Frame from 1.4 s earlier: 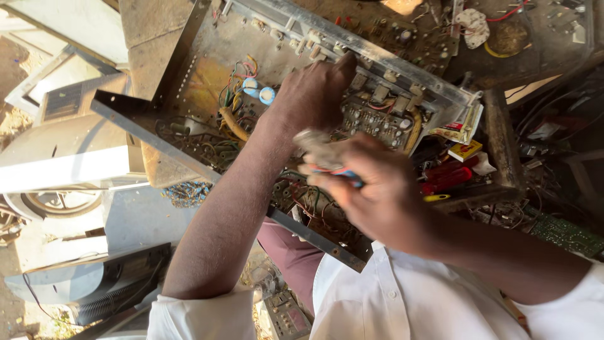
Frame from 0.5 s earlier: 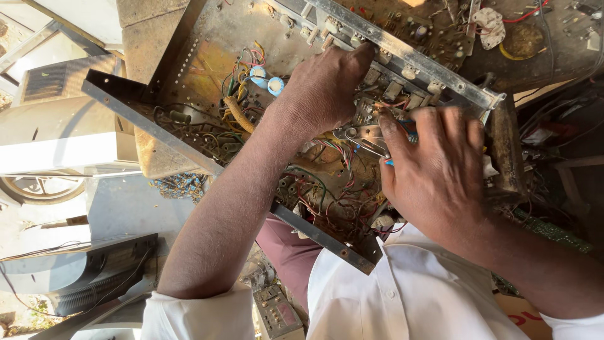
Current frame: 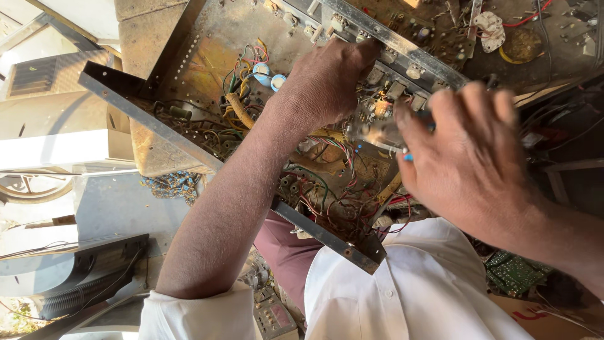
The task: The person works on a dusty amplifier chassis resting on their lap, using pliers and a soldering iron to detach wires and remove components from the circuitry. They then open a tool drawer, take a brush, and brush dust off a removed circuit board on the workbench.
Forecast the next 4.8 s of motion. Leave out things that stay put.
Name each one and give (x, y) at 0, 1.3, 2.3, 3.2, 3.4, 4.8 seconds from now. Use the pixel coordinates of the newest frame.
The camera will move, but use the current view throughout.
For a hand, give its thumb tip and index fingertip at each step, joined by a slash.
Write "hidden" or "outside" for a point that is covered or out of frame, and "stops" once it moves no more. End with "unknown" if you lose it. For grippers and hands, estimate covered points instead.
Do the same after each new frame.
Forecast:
blue-handled wire cutter pliers: (389, 139) (424, 112) (409, 111) (405, 126) (411, 124) (405, 106)
dusty metal amplifier chassis: (286, 125) (316, 116) (317, 114) (308, 117) stops
left hand: (346, 81)/(371, 56) (385, 70)/(406, 47) (383, 72)/(404, 35) (373, 81)/(396, 40) (374, 83)/(396, 41) (386, 76)/(398, 45)
right hand: (409, 158)/(405, 108) (431, 127)/(455, 105) (419, 122)/(442, 129) (437, 145)/(441, 117) (439, 137)/(447, 115) (455, 139)/(462, 133)

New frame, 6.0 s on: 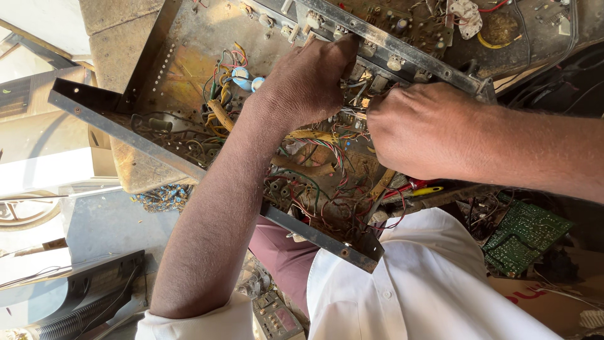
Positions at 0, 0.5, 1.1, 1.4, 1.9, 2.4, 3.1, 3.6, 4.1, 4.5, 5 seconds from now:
blue-handled wire cutter pliers: (361, 114) (355, 116) (347, 112) (389, 158) (465, 180) (431, 178) (445, 183) (448, 184) (448, 223) (402, 181) (495, 109)
dusty metal amplifier chassis: (270, 127) (268, 127) (263, 123) (257, 125) (255, 130) (288, 144) stops
dusty amplifier circuit board: (349, 125) (349, 125) (349, 125) (349, 125) (349, 125) (352, 136) (361, 144) (358, 149) (353, 138) (356, 132) (368, 113)
left hand: (337, 82)/(348, 57) (339, 88)/(348, 55) (330, 80)/(335, 57) (323, 81)/(332, 60) (319, 57)/(323, 57) (320, 116)/(319, 96) (322, 131)/(326, 107) (315, 138)/(312, 109) (292, 92)/(306, 60) (323, 65)/(312, 57) outside
right hand: (404, 142)/(405, 136) (394, 139)/(399, 134) (387, 135)/(396, 130) (414, 187)/(414, 160) (464, 191)/(465, 163) (420, 178)/(428, 151) (437, 185)/(445, 158) (441, 185)/(450, 159) (437, 204)/(458, 189) (415, 174)/(404, 150) (461, 120)/(479, 112)

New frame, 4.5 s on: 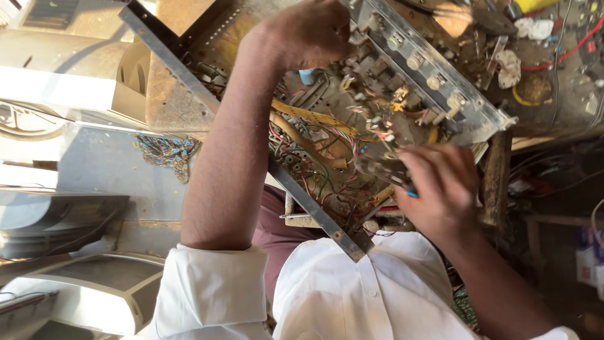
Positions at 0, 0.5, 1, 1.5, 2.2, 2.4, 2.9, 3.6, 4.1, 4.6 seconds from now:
blue-handled wire cutter pliers: (392, 176) (491, 136) (421, 195) (425, 203) (395, 81) (437, 6) (409, 17) (425, 12) stops
dusty amplifier circuit board: (373, 109) (389, 93) (377, 113) (383, 127) (393, 114) (394, 112) (401, 110) stops
left hand: (357, 49)/(348, 40) outside (389, 48)/(352, 52) (340, 90)/(361, 56) (336, 97)/(375, 49) (336, 98)/(370, 42) (337, 91)/(373, 30) stops
right hand: (404, 174)/(404, 146) (460, 137)/(477, 134) (423, 187)/(424, 169) (428, 196)/(427, 166) (432, 45)/(409, 25) (422, 42)/(406, 11) (430, 46)/(429, 30) (422, 50)/(418, 27) stops

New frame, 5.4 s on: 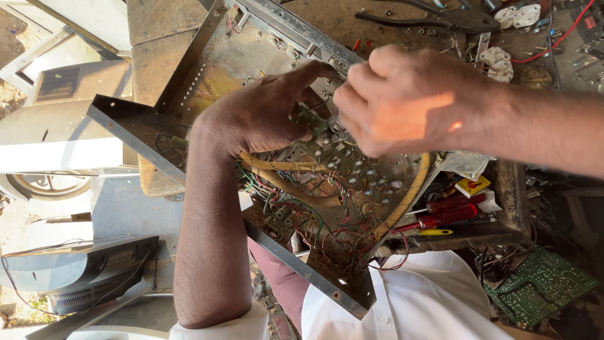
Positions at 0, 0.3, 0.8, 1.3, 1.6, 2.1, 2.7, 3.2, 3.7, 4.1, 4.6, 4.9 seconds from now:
blue-handled wire cutter pliers: (346, 91) (342, 101) (405, 94) (356, 107) (378, 39) (367, 46) (372, 51) (378, 68) (384, 85) (397, 104) (406, 109) (405, 108)
dusty amplifier circuit board: (354, 164) (356, 162) (357, 161) (356, 160) (354, 158) (354, 158) (353, 158) (354, 157) (355, 156) (356, 156) (360, 150) (360, 150)
left hand: (306, 138)/(329, 78) (308, 133)/(332, 70) (306, 138)/(338, 85) (306, 138)/(330, 71) (306, 137)/(328, 65) (307, 135)/(332, 63) (306, 134)/(333, 65) (303, 135)/(330, 62) (312, 133)/(324, 89) (326, 117)/(332, 86) (324, 121)/(334, 94) (325, 121)/(336, 90)
right hand: (372, 99)/(385, 96) (406, 85)/(419, 86) (396, 133)/(390, 123) (405, 76)/(375, 52) (372, 88)/(351, 62) (370, 93)/(350, 70) (371, 91)/(373, 83) (376, 90)/(385, 87) (428, 91)/(387, 48) (444, 104)/(396, 75) (448, 122)/(408, 81) (452, 118)/(409, 77)

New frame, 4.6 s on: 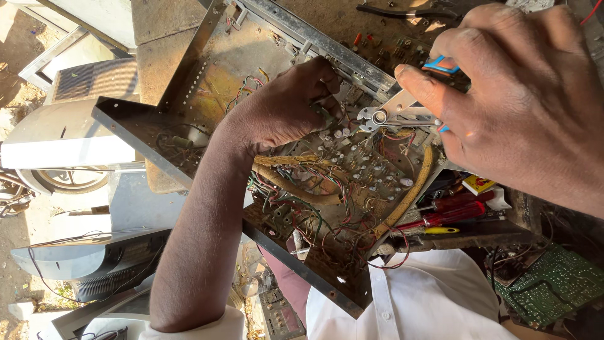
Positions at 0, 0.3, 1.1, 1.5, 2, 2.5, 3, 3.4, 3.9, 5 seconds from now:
blue-handled wire cutter pliers: (408, 109) (407, 107) (391, 101) (381, 102) (409, 42) (373, 103) (369, 106) (416, 28) (408, 60) (415, 58)
left hand: (326, 120)/(336, 92) (328, 120)/(338, 88) (350, 104)/(337, 83) (349, 100)/(330, 79) (346, 91)/(329, 76) (355, 107)/(336, 72) (342, 100)/(332, 69) (337, 83)/(334, 57) (342, 82)/(338, 51) (341, 75)/(342, 44)
right hand: (453, 122)/(409, 79) (457, 117)/(411, 76) (430, 88)/(394, 64) (412, 88)/(387, 58) (383, 88)/(381, 56) (399, 81)/(392, 44) (393, 97)/(377, 56) (384, 88)/(379, 52) (379, 94)/(374, 62) (387, 86)/(380, 59)

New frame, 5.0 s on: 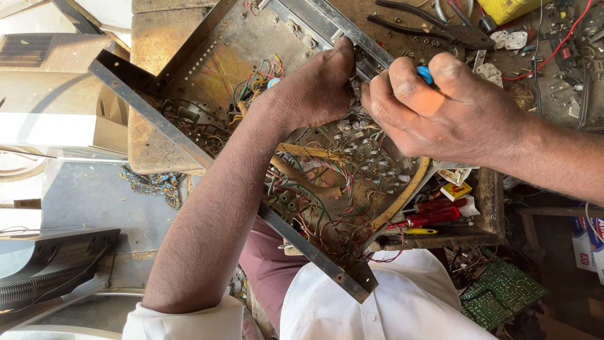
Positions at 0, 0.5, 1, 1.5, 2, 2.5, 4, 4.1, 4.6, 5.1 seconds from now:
blue-handled wire cutter pliers: (423, 75) (421, 76) (425, 75) (423, 76) (427, 75) (425, 64) (382, 150) (381, 147) (379, 141) (378, 133)
left hand: (341, 84)/(345, 55) (341, 85)/(342, 59) (339, 86)/(342, 61) (339, 85)/(342, 61) (339, 86)/(343, 63) (338, 89)/(343, 62) (355, 94)/(357, 86) stops
right hand: (393, 97)/(391, 71) (392, 99)/(386, 73) (395, 93)/(393, 75) (392, 97)/(389, 74) (399, 100)/(403, 86) (393, 96)/(406, 87) (371, 159)/(398, 128) (368, 156)/(396, 124) (367, 151)/(391, 123) (368, 147)/(388, 118)

